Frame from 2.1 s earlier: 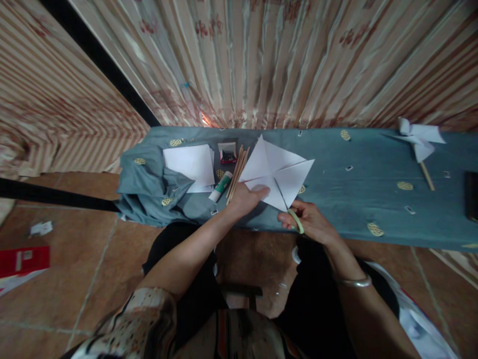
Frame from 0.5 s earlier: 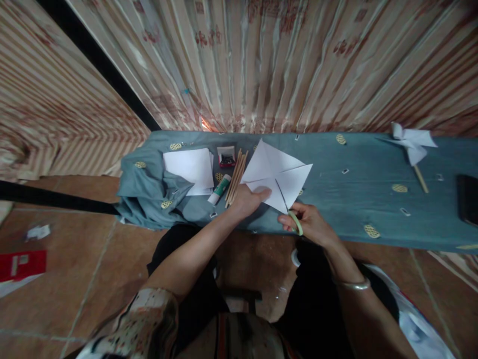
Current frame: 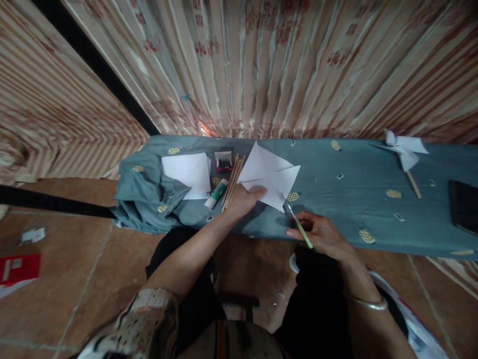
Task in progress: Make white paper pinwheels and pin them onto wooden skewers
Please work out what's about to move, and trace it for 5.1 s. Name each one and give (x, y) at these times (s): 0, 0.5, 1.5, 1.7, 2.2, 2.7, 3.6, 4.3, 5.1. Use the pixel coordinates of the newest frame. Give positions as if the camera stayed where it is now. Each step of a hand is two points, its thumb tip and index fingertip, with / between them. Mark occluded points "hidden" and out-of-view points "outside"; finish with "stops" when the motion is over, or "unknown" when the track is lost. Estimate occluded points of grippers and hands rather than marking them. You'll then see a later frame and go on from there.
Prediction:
white paper square with diagonal cuts: (268, 177) (270, 182) (274, 192) (273, 192) (268, 190) stops
green-handled scissors: (297, 221) (319, 203) (318, 199) (318, 200) (316, 198) (303, 194) (322, 199) stops
green and white glue stick: (218, 192) (218, 192) (218, 192) (218, 192) (219, 192) (219, 192) (265, 194) (283, 187) (288, 190)
white glue stick cap: (211, 203) (211, 203) (211, 203) (211, 203) hidden hidden (253, 204) (242, 194) (221, 184)
right hand: (287, 231)/(291, 224) (319, 213)/(331, 201) (319, 206)/(324, 200) (318, 205)/(323, 200) (311, 200)/(314, 194) (294, 195)/(297, 191) (272, 190)/(268, 190) (287, 184)/(287, 187) (294, 185)/(292, 187)

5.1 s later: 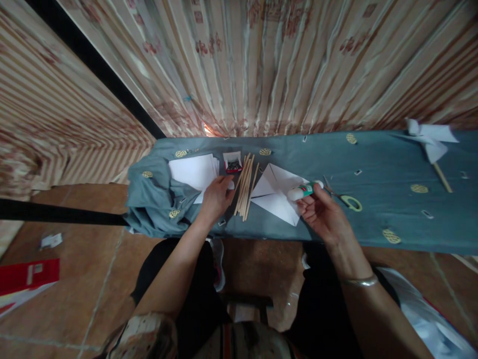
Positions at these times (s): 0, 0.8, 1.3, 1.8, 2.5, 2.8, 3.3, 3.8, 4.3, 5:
green and white glue stick: (305, 190) (320, 186) (314, 185) (299, 186) (291, 190) (290, 190) (289, 193) (290, 194) (292, 196) (295, 194)
left hand: (231, 191)/(235, 178) (279, 213)/(283, 196) (288, 221)/(292, 202) (287, 220)/(291, 203) (287, 221)/(288, 205) (287, 221)/(287, 206) (288, 220)/(286, 208) (287, 221)/(287, 207) stops
right hand: (313, 185)/(309, 186) (323, 183)/(322, 185) (313, 185)/(313, 184) (292, 191)/(298, 183) (286, 195)/(287, 184) (286, 196)/(286, 185) (286, 198)/(283, 187) (285, 200)/(284, 189) (287, 202)/(286, 191) (290, 198)/(291, 189)

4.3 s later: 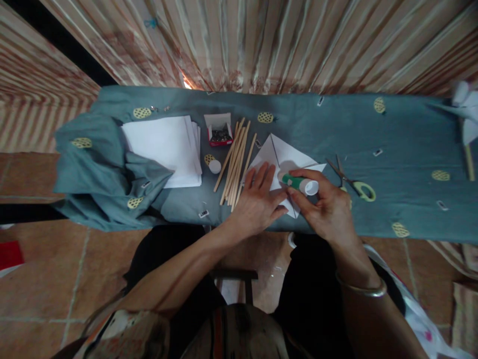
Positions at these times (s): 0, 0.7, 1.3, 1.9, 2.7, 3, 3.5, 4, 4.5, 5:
green and white glue stick: (299, 183) (303, 180) (301, 176) (299, 173) (296, 180) (297, 181) (341, 171) (330, 177) (320, 184) (305, 194)
white glue stick cap: (214, 167) (214, 167) (214, 167) (214, 167) (214, 167) (214, 167) (214, 167) (215, 168) (216, 169) (256, 187)
left hand: (285, 210)/(285, 194) (285, 211)/(288, 191) (285, 210)/(289, 192) (285, 210)/(287, 193) (286, 211)/(285, 194) (286, 211)/(285, 194) (285, 212)/(291, 189) (241, 176)/(247, 160) (215, 174)/(222, 162) (256, 189)/(254, 173)
right hand: (290, 190)/(290, 176) (294, 186)/(296, 172) (293, 181)/(294, 167) (290, 180)/(291, 166) (288, 185)/(289, 173) (288, 187)/(290, 175) (331, 175)/(337, 167) (334, 175)/(334, 176) (318, 183)/(323, 183) (311, 201)/(304, 187)

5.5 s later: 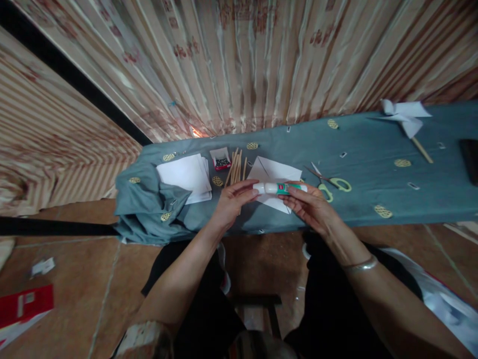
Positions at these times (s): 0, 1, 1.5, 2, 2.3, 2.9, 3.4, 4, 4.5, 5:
green and white glue stick: (285, 188) (284, 191) (282, 193) (277, 195) (274, 198) (223, 182) (221, 182) (222, 188) stops
white glue stick cap: (258, 188) (259, 191) (263, 194) (260, 196) (258, 198) (210, 191) (213, 195) (216, 200) stops
left hand: (260, 191)/(258, 182) (261, 195)/(259, 186) (264, 197)/(261, 189) (266, 203)/(263, 191) (262, 204)/(263, 194) (221, 190)/(219, 181) (220, 191)/(216, 178) (273, 209)/(273, 202) (272, 202)/(271, 203) (278, 210)/(280, 201)
right hand: (286, 189)/(286, 185) (283, 192)/(284, 187) (279, 195)/(282, 188) (276, 197)/(278, 192) (274, 198)/(275, 193) (279, 193)/(275, 185) (291, 182)/(290, 179) (290, 174)/(289, 175) (294, 199)/(285, 193) (285, 201)/(284, 201)

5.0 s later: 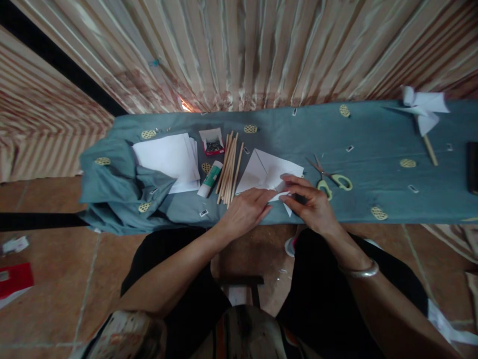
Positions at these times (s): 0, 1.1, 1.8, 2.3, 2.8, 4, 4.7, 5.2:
white paper square with diagonal cuts: (270, 179) (269, 178) (269, 177) (268, 177) (267, 176) (267, 175) (277, 180) (279, 181)
left hand: (272, 208)/(275, 197) (268, 203)/(274, 200) (267, 202)/(272, 198) (267, 201)/(272, 197) (267, 201)/(271, 199) (267, 203)/(269, 201) (264, 196)/(272, 195) (274, 198)/(273, 190)
right hand: (281, 197)/(279, 197) (276, 192)/(275, 190) (274, 192)/(273, 191) (274, 192)/(270, 186) (276, 193)/(264, 184) (284, 186)/(272, 173) (303, 176)/(302, 168) (298, 194)/(303, 179)

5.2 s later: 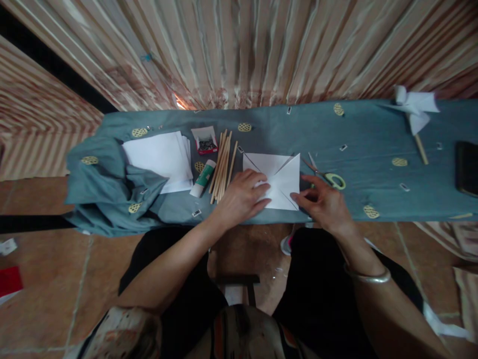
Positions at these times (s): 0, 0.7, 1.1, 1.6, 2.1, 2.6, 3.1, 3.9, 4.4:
left hand: (268, 198)/(267, 190) (268, 206)/(264, 208) (268, 213)/(266, 212) (270, 211)/(274, 207) (270, 210)/(273, 207) (271, 210)/(273, 207) (270, 210)/(274, 208) stops
right hand: (292, 194)/(297, 179) (301, 198)/(290, 187) (289, 198)/(287, 198) (282, 191)/(281, 194) (281, 191)/(280, 194) (280, 191)/(280, 194) (280, 191)/(279, 192) (276, 197)/(266, 189) (282, 198)/(270, 185)

